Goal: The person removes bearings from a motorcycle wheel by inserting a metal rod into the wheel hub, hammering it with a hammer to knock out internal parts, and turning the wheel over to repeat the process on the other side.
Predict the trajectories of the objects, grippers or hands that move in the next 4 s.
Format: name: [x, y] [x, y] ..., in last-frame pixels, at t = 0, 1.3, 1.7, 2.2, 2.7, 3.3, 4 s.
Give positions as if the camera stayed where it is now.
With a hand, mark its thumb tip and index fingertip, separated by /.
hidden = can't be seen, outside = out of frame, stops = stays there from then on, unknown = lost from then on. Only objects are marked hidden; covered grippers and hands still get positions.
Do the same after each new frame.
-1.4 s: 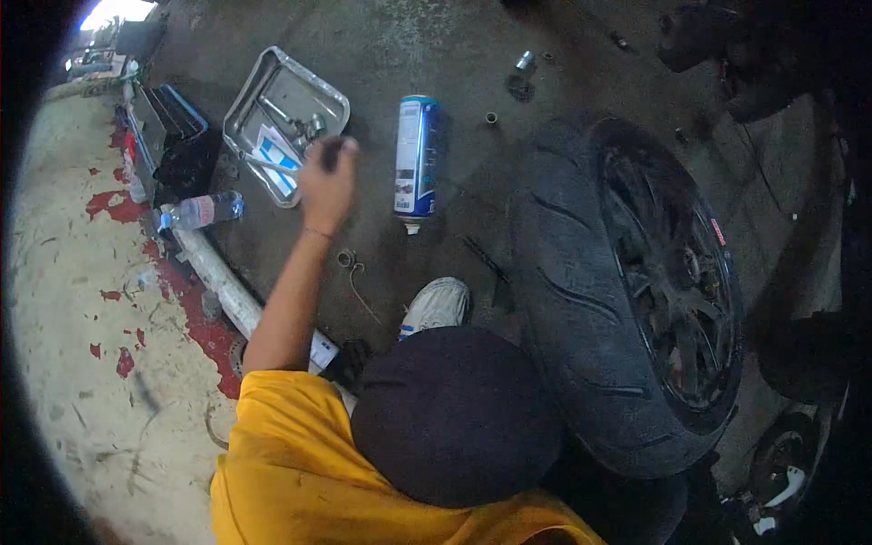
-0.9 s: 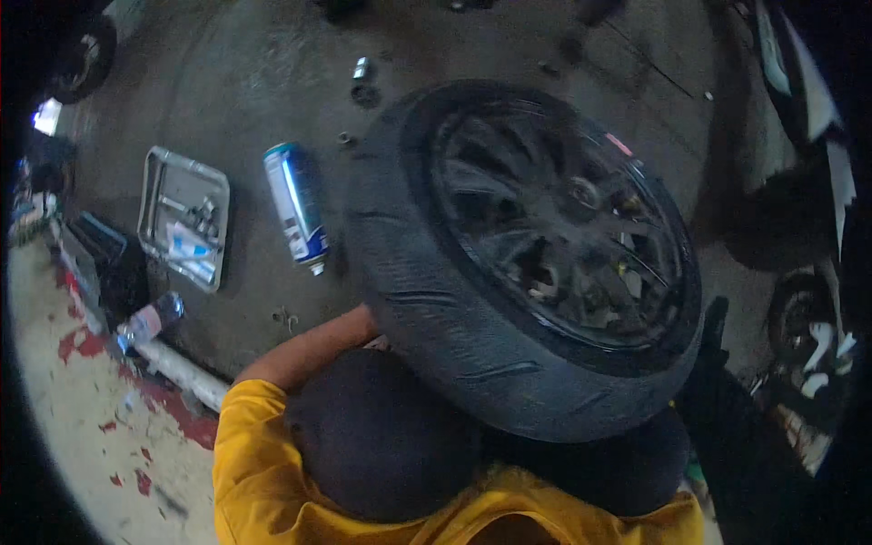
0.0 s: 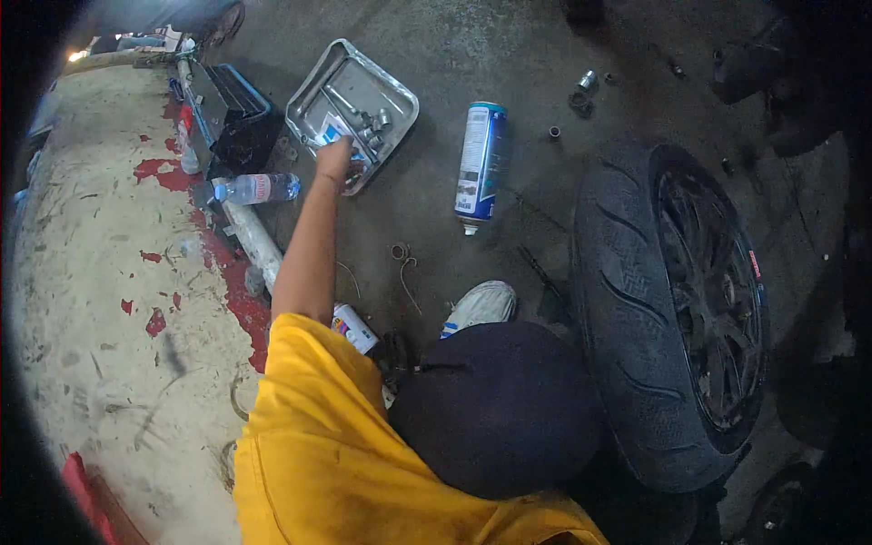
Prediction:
black motorcycle wheel with tire: hidden hidden [626, 297] [642, 307] [633, 346] [618, 351] [666, 393]
T-handle metal rod: hidden [636, 42] [793, 128] [804, 190] [811, 323] [784, 310] [802, 312]
left hand: [353, 129]/[352, 139] [671, 213]/[684, 114] [756, 263]/[782, 243] [732, 311]/[761, 308] [757, 355]/[793, 347] [741, 345]/[774, 331] [733, 347]/[764, 327]

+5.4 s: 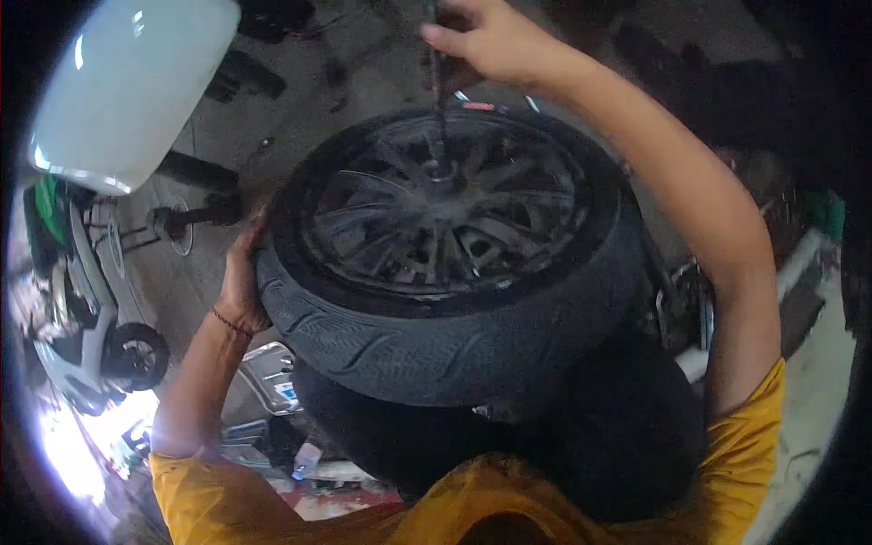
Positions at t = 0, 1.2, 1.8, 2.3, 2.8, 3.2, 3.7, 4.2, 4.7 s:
black motorcycle wheel with tire: [450, 248] [456, 260] [459, 245] [454, 247] [467, 247] [462, 250] [463, 252] stops
T-handle metal rod: [437, 68] [451, 76] [504, 57] [640, 12] [642, 95] [637, 96] [637, 101] [668, 71] [545, 29]
left hand: [265, 207]/[305, 206] [433, 137]/[436, 123] [420, 159]/[451, 143] [423, 144]/[446, 123] [417, 159]/[453, 152] [426, 164]/[466, 159] [413, 179]/[447, 157] [398, 191]/[448, 157] [410, 190]/[439, 159]
right hand: [426, 20]/[434, 15] [439, 58]/[450, 56] outside outside [675, 125]/[678, 107] [667, 127]/[666, 114] [668, 134]/[667, 118] [671, 89]/[668, 75] outside

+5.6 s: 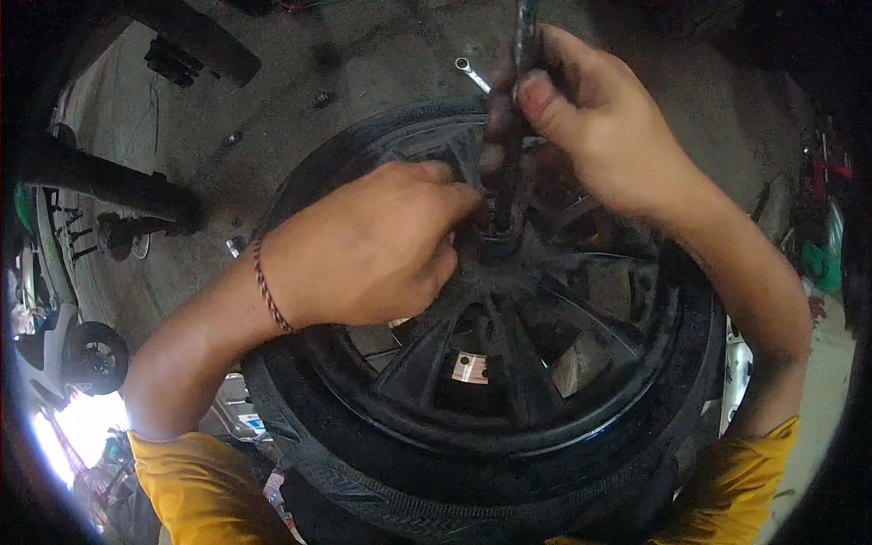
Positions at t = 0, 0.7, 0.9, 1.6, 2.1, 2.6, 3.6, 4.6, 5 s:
black motorcycle wheel with tire: [488, 311] [486, 289] stops
T-handle metal rod: [519, 82] [479, 18] [452, 21] [456, 32] [427, 35] [479, 28] [477, 29] [462, 15] outside
green-handled hammer: hidden [692, 318] [667, 283] hidden hidden hidden hidden hidden hidden
left hand: [433, 245]/[464, 202] [503, 28]/[506, 61] [480, 40]/[477, 80] [475, 38]/[475, 73] [453, 34]/[449, 58] [479, 32]/[472, 52] [515, 38]/[498, 62] [482, 18]/[480, 52] outside/[460, 3]
right hand: [513, 67]/[495, 76] [720, 151]/[725, 138] [641, 265]/[661, 252] unknown

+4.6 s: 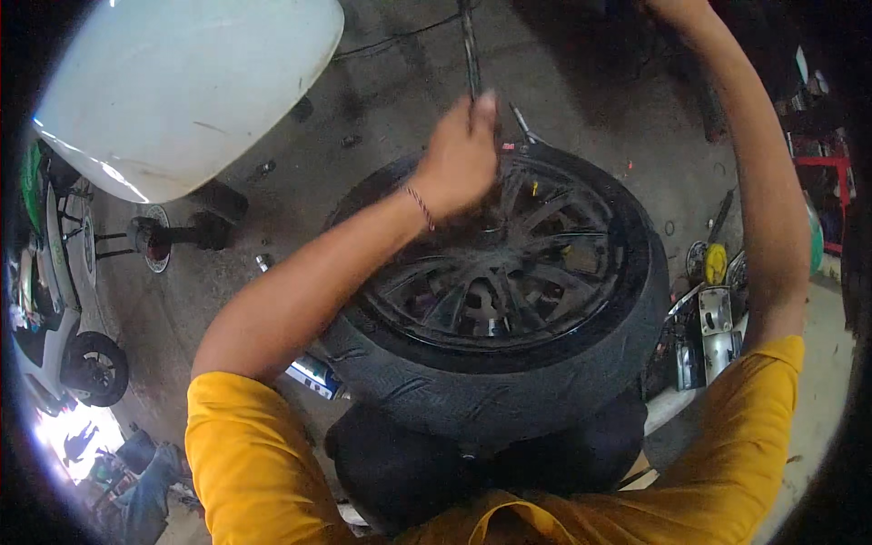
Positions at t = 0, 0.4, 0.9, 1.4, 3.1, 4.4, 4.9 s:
black motorcycle wheel with tire: [493, 293] [493, 293] [493, 293] [558, 258] [345, 75] [444, 225] [492, 264]
T-handle metal rod: [474, 89] [467, 88] [506, 74] [279, 167] [192, 232] [247, 316] [308, 344]
green-handled hammer: hidden [732, 120] [621, 275] stops
left hand: [488, 93]/[484, 114] [482, 60]/[479, 89] [509, 117]/[473, 161] [302, 185]/[313, 193] [291, 177]/[236, 148] [289, 305]/[229, 267] [338, 343]/[332, 272]
right hand: outside [718, 153]/[726, 135] [587, 305]/[589, 285] [675, 269]/[608, 238] [563, 71]/[552, 67] [640, 178]/[587, 168] [655, 184]/[624, 181]

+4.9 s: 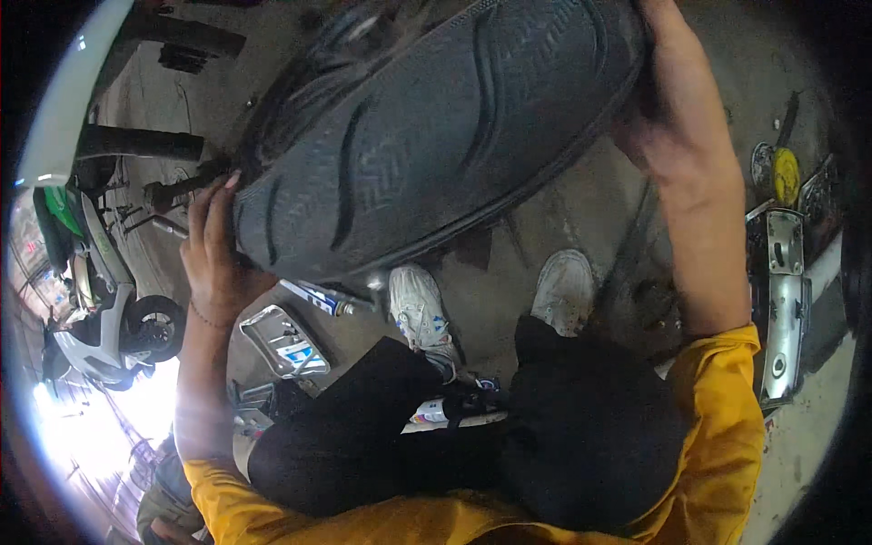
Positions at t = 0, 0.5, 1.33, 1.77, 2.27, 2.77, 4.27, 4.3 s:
black motorcycle wheel with tire: [436, 129] [312, 62] [203, 68] [202, 73] [200, 71] [262, 58] [546, 90] [547, 90]
T-handle metal rod: [225, 245] [194, 248] [76, 344] [85, 354] [90, 365] [110, 344] [81, 230] [84, 227]
left hand: [276, 243]/[224, 169] [207, 238]/[118, 169] [84, 282]/[84, 259] [98, 276]/[75, 249] [95, 279]/[73, 253] [108, 264]/[87, 241] [91, 205]/[132, 141] [91, 202]/[135, 138]
right hand: outside outside [404, 113]/[416, 56] [414, 99]/[423, 40] [419, 104]/[402, 36] outside unknown

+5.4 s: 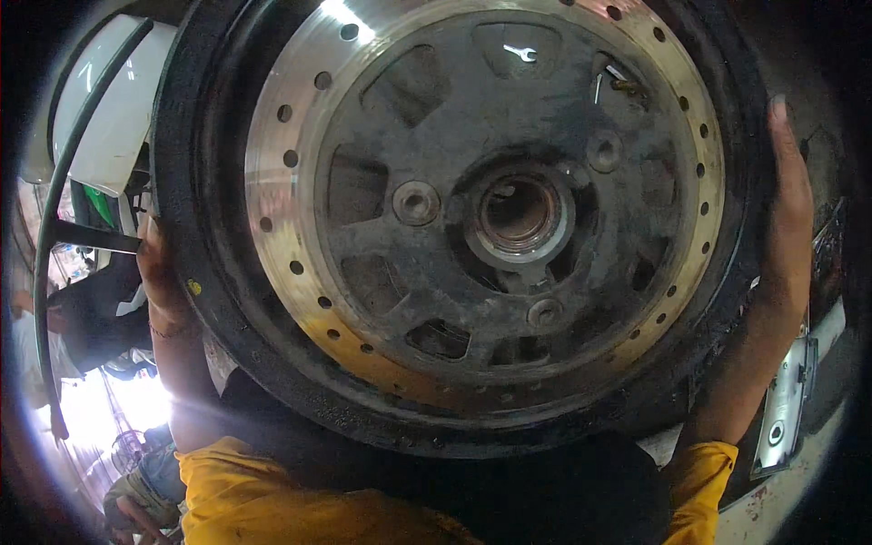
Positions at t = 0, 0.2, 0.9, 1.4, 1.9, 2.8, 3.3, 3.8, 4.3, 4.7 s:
black motorcycle wheel with tire: [470, 204] [470, 194] [482, 181] [524, 174] [490, 180] [429, 250] [410, 265] [387, 277] [416, 258] [460, 253]
T-handle metal rod: [123, 244] [125, 244] [126, 286] [143, 291] [220, 235] [249, 263] [258, 271] [239, 269] [254, 288] [247, 339]
left hand: [133, 218]/[175, 186] [139, 226]/[173, 188] [146, 248]/[138, 223] [176, 252]/[196, 208] [235, 221]/[252, 169] [311, 259]/[262, 217] [297, 269]/[276, 252] [279, 256]/[262, 243] [292, 277]/[283, 258] [268, 334]/[265, 321]
right hand: [776, 105]/[744, 83] [786, 131]/[771, 104] [810, 191]/[808, 148] [823, 245]/[811, 195] [776, 162]/[724, 132] [675, 138]/[626, 119] [579, 271]/[571, 272] [596, 252]/[580, 255] [578, 272]/[568, 258] [588, 287]/[592, 256]

